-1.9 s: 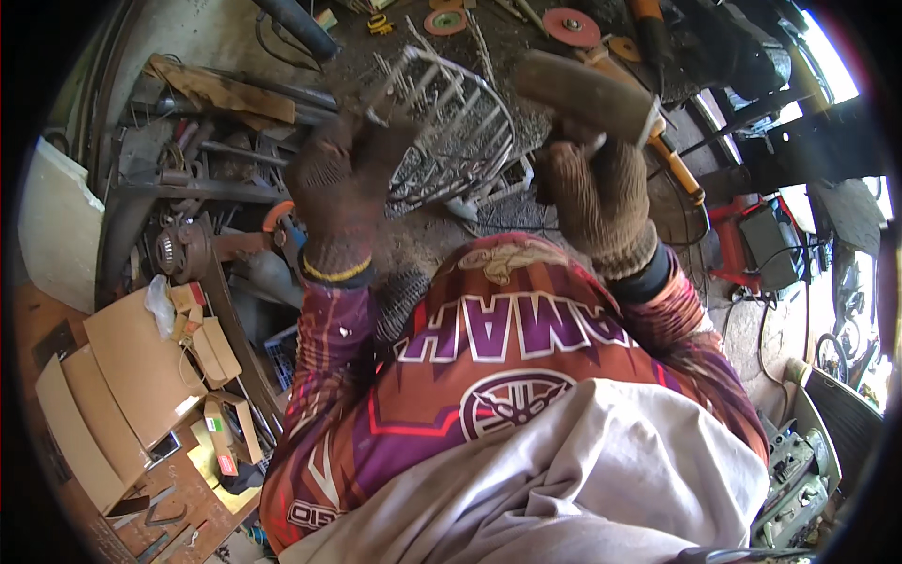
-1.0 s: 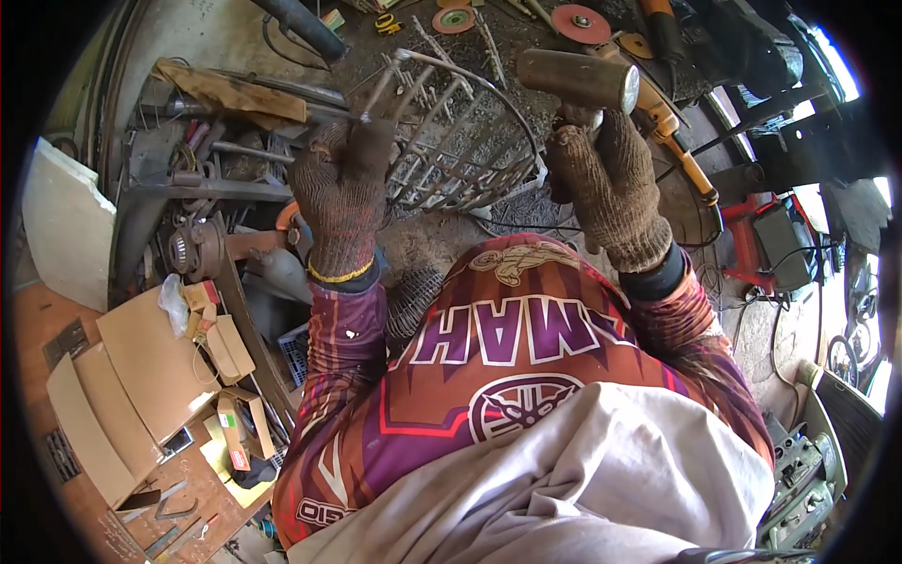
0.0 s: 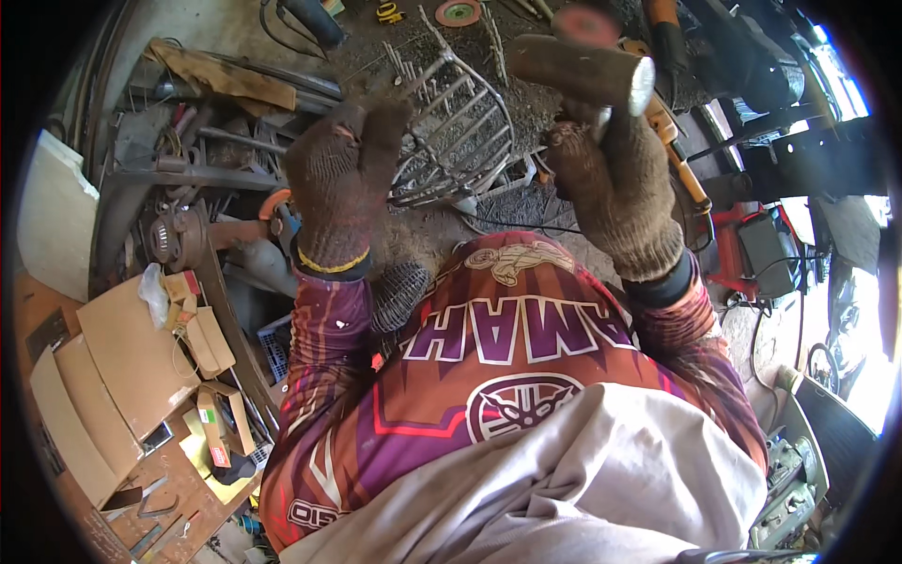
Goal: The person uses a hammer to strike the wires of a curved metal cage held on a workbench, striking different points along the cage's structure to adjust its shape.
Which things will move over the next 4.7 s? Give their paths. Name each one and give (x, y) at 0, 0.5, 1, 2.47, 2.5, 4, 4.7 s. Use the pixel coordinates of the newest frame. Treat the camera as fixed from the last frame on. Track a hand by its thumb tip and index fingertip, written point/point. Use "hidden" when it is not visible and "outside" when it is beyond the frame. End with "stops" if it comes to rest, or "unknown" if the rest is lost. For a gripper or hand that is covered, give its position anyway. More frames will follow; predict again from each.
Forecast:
curved metal wire cage: (448, 130) (438, 121) (423, 109) (441, 136) (442, 135) (440, 139) (440, 147)
steel hammer with cylindrical head: (582, 87) (572, 80) (585, 76) (563, 107) (558, 107) (652, 135) (604, 136)
left hand: (392, 112)/(381, 112) (393, 111)/(378, 116) (367, 99)/(355, 106) (365, 110)/(356, 113) (367, 110)/(357, 115) (354, 119)/(345, 122) (322, 115)/(333, 127)
right hand: (560, 137)/(568, 86) (552, 133)/(564, 93) (549, 123)/(561, 84) (531, 156)/(549, 104) (526, 155)/(543, 106) (569, 172)/(583, 106) (579, 166)/(581, 136)

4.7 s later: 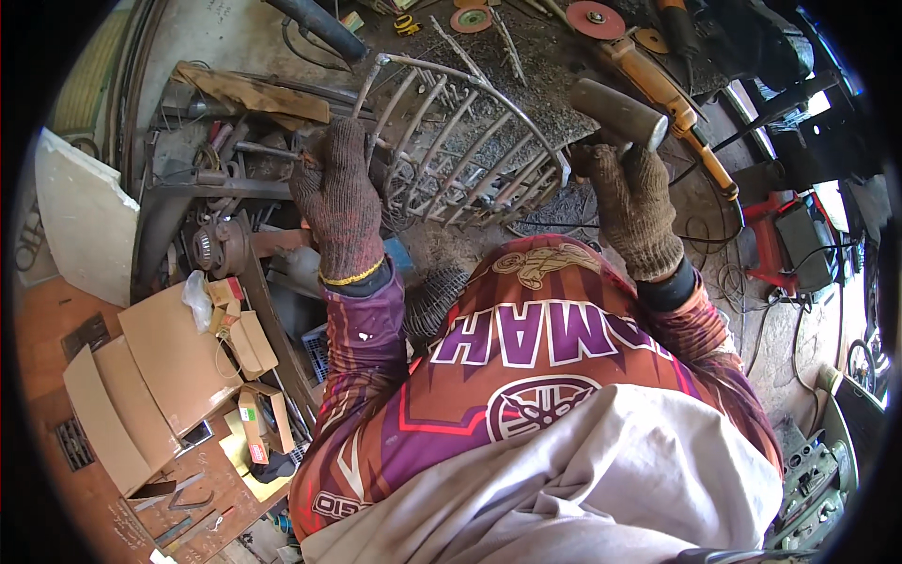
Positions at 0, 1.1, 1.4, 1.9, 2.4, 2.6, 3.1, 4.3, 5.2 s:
curved metal wire cage: (458, 145) (495, 152) (499, 158) (496, 171) (486, 144) (462, 119) (424, 83) (430, 85) (440, 84)
steel hammer with cylindrical head: (616, 123) (629, 147) (626, 138) (614, 113) (674, 98) (657, 36) (561, 70) (522, 65) (711, 72)
left hand: (346, 122)/(357, 133) (430, 129)/(425, 130) (454, 152)/(431, 129) (433, 172)/(451, 148) (428, 171)/(406, 153) (404, 142)/(391, 121) (383, 129)/(388, 138) (395, 127)/(390, 122) (380, 124)/(384, 118)
right hand: (593, 154)/(594, 126) (600, 170)/(601, 142) (600, 164)/(602, 138) (597, 145)/(598, 108) (633, 102)/(638, 64) (633, 66)/(630, 34) (563, 144)/(527, 128) (542, 139)/(518, 131) (657, 130)/(593, 98)

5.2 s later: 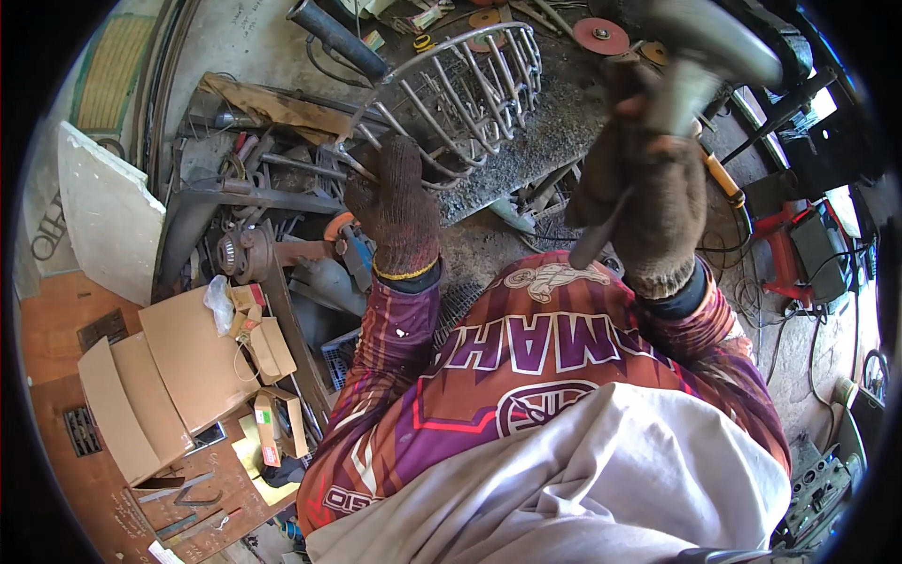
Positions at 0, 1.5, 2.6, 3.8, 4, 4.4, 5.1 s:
curved metal wire cage: (451, 103) (452, 101) (458, 113) (467, 117) (475, 117) (480, 120) (484, 133)
steel hammer with cylindrical head: (691, 73) (612, 66) (616, 76) (643, 69) (634, 78) (630, 76) (607, 104)
left hand: (397, 140)/(402, 134) (401, 133)/(405, 135) (392, 148)/(387, 147) (399, 161)/(389, 148) (403, 156)/(372, 148) (383, 140)/(376, 135) (393, 172)/(403, 161)
right hand: (641, 133)/(587, 109) (601, 132)/(567, 121) (609, 126)/(582, 120) (643, 94)/(615, 104) (632, 107)/(608, 115) (626, 99)/(602, 105) (625, 89)/(581, 107)

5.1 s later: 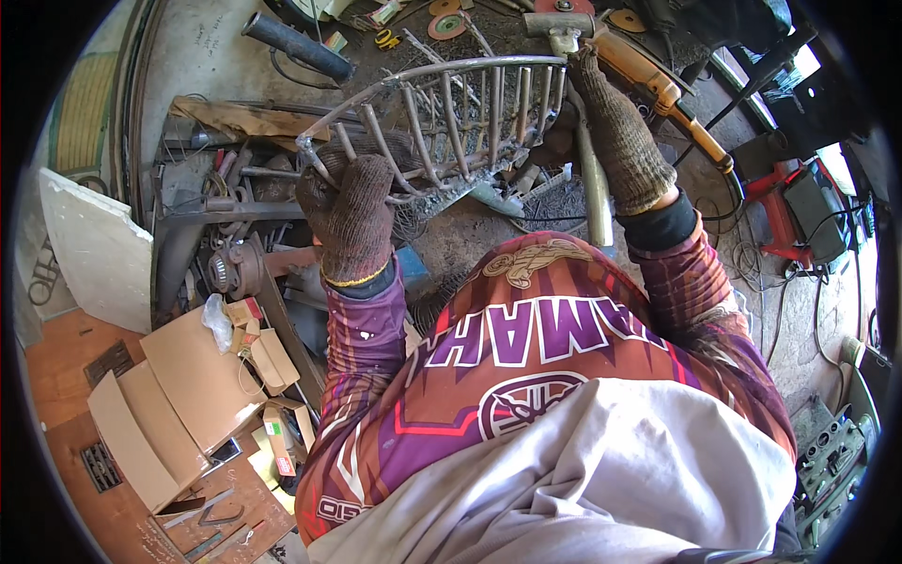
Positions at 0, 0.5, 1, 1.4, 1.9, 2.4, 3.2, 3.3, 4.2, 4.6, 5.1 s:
curved metal wire cage: (444, 124) (438, 123) (438, 126) (440, 128) (446, 140) (460, 107) (460, 136) (463, 146) (426, 138) (411, 139) (402, 138)
steel hammer with cylindrical head: (574, 78) (572, 80) (573, 86) (570, 87) (567, 95) (575, 75) (567, 104) (565, 105) (520, 171) (550, 159) (546, 114)
left hand: (356, 176)/(365, 163) (340, 152)/(335, 144) (346, 139)/(354, 122) (362, 138)/(369, 131) (365, 160)/(365, 160) (336, 152)/(357, 138) (313, 156)/(346, 133) (340, 166)/(373, 147) (356, 154)/(357, 133) (358, 169)/(362, 151) (338, 168)/(337, 146)
right hand: (590, 60)/(548, 84) (582, 69)/(553, 91) (585, 71)/(555, 95) (591, 65)/(555, 91) (575, 65)/(553, 95) (568, 69)/(549, 78) (554, 94)/(545, 111) (546, 109)/(544, 124) (523, 211)/(520, 165) (526, 203)/(518, 143) (502, 180)/(497, 140)

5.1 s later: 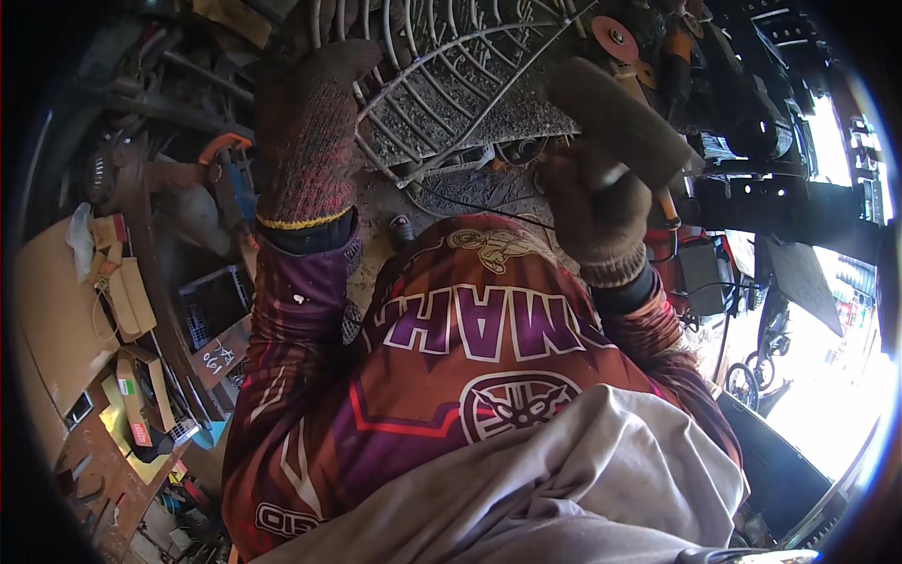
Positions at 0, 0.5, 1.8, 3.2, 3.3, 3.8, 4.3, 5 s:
curved metal wire cage: (445, 68) (456, 65) (516, 82) (486, 70) (492, 72) (495, 63) (450, 60) (501, 93)
steel hammer with cylindrical head: (617, 135) (639, 156) (693, 46) (690, 106) (673, 104) (593, 71) (589, 77) (688, 94)
left hand: (344, 63)/(356, 36) (363, 34)/outside (398, 58)/(437, 45) (421, 30)/(419, 19) (429, 31)/(427, 21) (448, 52)/(444, 53) (401, 34)/(403, 28) (392, 29)/(394, 13)
right hand: (532, 166)/(550, 127) (536, 168)/(551, 127) (643, 82)/(654, 43) (633, 142)/(655, 106) (621, 146)/(642, 110) (581, 130)/(607, 94) (579, 132)/(600, 102) (639, 104)/(641, 82)

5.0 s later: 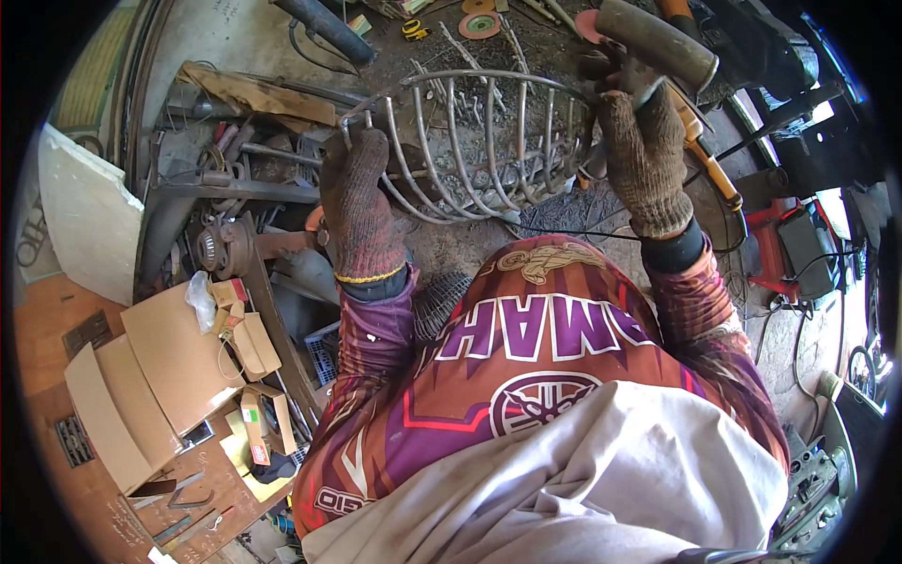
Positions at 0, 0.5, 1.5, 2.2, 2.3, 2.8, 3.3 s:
curved metal wire cage: (472, 145) (483, 158) (503, 148) (502, 152) (503, 159) (434, 132) (416, 134)
steel hammer with cylindrical head: (651, 59) (598, 51) (607, 59) (616, 64) (624, 71) (547, 124) (583, 124)
left hand: (370, 132)/(373, 114) (393, 141)/(396, 116) (408, 92)/(429, 87) (428, 111)/(435, 111) (442, 127)/(448, 125) (447, 152)/(436, 142) (450, 153)/(446, 142)
right hand: (604, 96)/(606, 71) (585, 98)/(582, 70) (591, 91)/(590, 96) (596, 99)/(592, 103) (601, 102)/(594, 101) (550, 175)/(562, 121) (549, 173)/(564, 100)

